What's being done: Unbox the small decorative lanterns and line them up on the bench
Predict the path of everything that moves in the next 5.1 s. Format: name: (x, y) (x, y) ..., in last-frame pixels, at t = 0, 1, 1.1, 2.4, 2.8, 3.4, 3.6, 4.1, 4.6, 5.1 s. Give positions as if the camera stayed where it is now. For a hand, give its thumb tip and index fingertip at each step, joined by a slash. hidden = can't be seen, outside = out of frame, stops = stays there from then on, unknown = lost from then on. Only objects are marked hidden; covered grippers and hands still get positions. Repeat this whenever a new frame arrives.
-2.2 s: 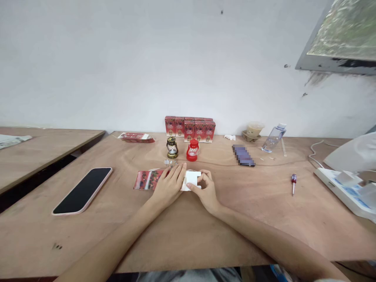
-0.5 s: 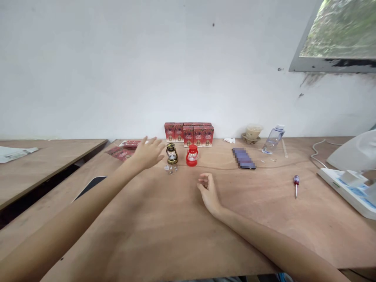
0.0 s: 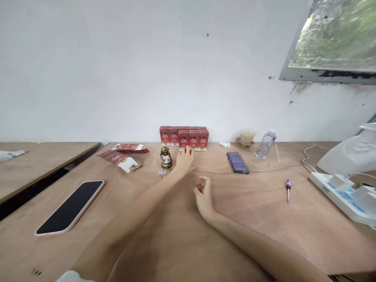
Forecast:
small red lantern: (186, 154) (188, 179) (191, 177) (191, 183) (207, 168) (193, 171) (181, 186) (176, 184) (156, 171) (171, 180)
left hand: (194, 164)/(194, 149) (178, 168)/(183, 167) (176, 172)/(181, 173) unknown
right hand: (196, 190)/(199, 180) (191, 182)/(192, 180) (195, 178)/(198, 177) (200, 176)/(199, 179) (214, 169)/(212, 170) (205, 168)/(202, 173) (195, 179)/(191, 181) (188, 184)/(189, 188) (188, 176)/(190, 180) (187, 173)/(186, 172)

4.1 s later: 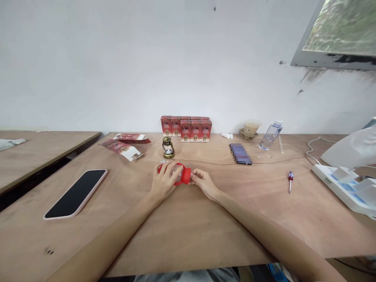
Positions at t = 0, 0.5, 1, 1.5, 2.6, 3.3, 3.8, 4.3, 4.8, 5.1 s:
small red lantern: (178, 174) (158, 161) (173, 170) (173, 174) (174, 181) (169, 168) (169, 171) stops
small white battery cover: hidden hidden (181, 168) (184, 173) (185, 179) hidden hidden hidden hidden hidden
left hand: (177, 175)/(182, 168) (162, 164)/(162, 153) (173, 176)/(174, 162) (174, 181)/(177, 165) (177, 188)/(177, 174) (170, 173)/(169, 160) (169, 176)/(171, 161) (169, 178)/(173, 163) (172, 180)/(173, 166) (172, 179)/(173, 166)
right hand: (190, 174)/(191, 178) (190, 166)/(192, 170) (189, 163)/(189, 162) (186, 173)/(181, 173) (185, 174)/(186, 179) (185, 160)/(185, 162) (178, 173)/(177, 174) (179, 174)/(178, 177) stops

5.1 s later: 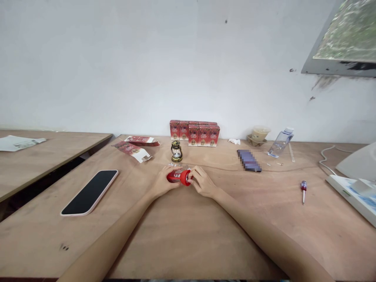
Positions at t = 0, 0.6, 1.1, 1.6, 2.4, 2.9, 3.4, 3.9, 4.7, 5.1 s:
small red lantern: (179, 176) (178, 176) (177, 175) (178, 174) (176, 170) (196, 154) (193, 151) (195, 155) (195, 151) (195, 151)
red printed lantern box: (193, 135) (193, 135) (193, 135) (193, 135) (193, 135) (193, 135) (193, 135) (193, 135) (200, 133) (211, 121)
left hand: (181, 183)/(182, 169) (180, 182)/(181, 168) (180, 181)/(181, 168) (182, 180)/(181, 168) (178, 175)/(177, 164) (192, 154)/(202, 156) (197, 149)/(200, 153) (201, 159)/(198, 155) (198, 135)/(199, 127) (206, 121)/(206, 106)
right hand: (189, 180)/(188, 181) (190, 178)/(187, 179) (190, 176)/(187, 178) (190, 176)/(186, 177) (193, 171)/(192, 174) (199, 163)/(195, 160) (193, 165)/(188, 164) (193, 169)/(186, 169) (210, 173)/(203, 169) (215, 167)/(219, 157)

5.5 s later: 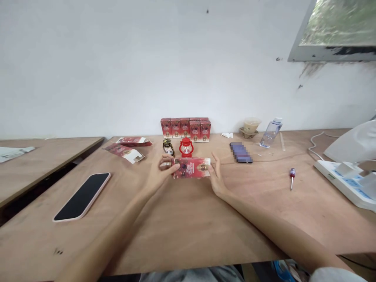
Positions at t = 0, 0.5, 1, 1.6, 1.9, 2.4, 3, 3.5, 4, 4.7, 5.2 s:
red printed lantern box: (192, 168) (190, 173) (187, 175) (189, 173) (196, 164) (192, 170) (193, 171) (195, 171) (203, 166) (201, 163) (213, 156)
small shiny gold lantern: hidden hidden hidden (182, 173) (191, 161) (185, 169) (184, 171) (185, 171) (198, 163) (203, 156) (211, 156)
left hand: (181, 164)/(174, 160) (179, 179)/(173, 169) (177, 181)/(170, 172) (170, 176)/(167, 176) (168, 167)/(168, 167) (167, 172)/(166, 167) (173, 180)/(176, 186) (179, 176)/(178, 171) (190, 166)/(188, 168) (197, 150)/(200, 153) (209, 152)/(211, 154)
right hand: (209, 165)/(212, 152) (207, 164)/(203, 162) (205, 165)/(202, 162) (209, 163)/(203, 165) (213, 160)/(207, 164) (210, 161)/(205, 165) (210, 162)/(204, 164) (210, 161)/(203, 163) (212, 159)/(207, 160) (199, 178)/(206, 159) unknown

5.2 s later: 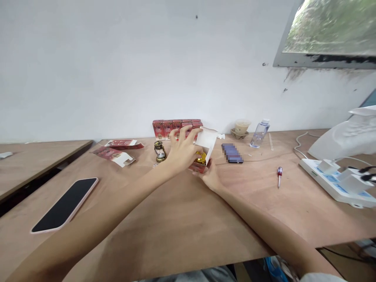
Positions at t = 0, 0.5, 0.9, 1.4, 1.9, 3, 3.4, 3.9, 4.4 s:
red printed lantern box: (203, 158) (212, 152) (218, 148) (209, 157) (171, 167) (167, 175) (164, 174) (167, 174) (168, 173)
small shiny gold lantern: (201, 158) (200, 129) (196, 146) (195, 150) stops
left hand: (199, 154)/(201, 156) (188, 119)/(189, 118) (193, 136)/(193, 135) (194, 138)/(196, 135) (175, 166)/(175, 161) (172, 170)/(170, 169) (164, 167)/(170, 166) (166, 167)/(176, 166) (168, 167)/(174, 168)

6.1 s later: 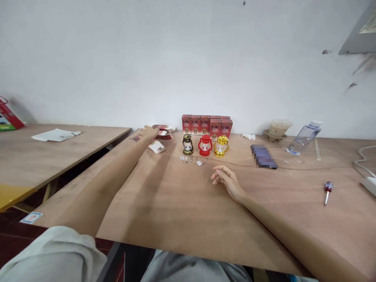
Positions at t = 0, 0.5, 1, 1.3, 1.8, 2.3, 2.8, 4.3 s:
small shiny gold lantern: (222, 146) (222, 146) (219, 156) (216, 166) (206, 169) (202, 170) (205, 176) (193, 171)
right hand: (217, 171)/(215, 171) (226, 161)/(232, 153) unknown

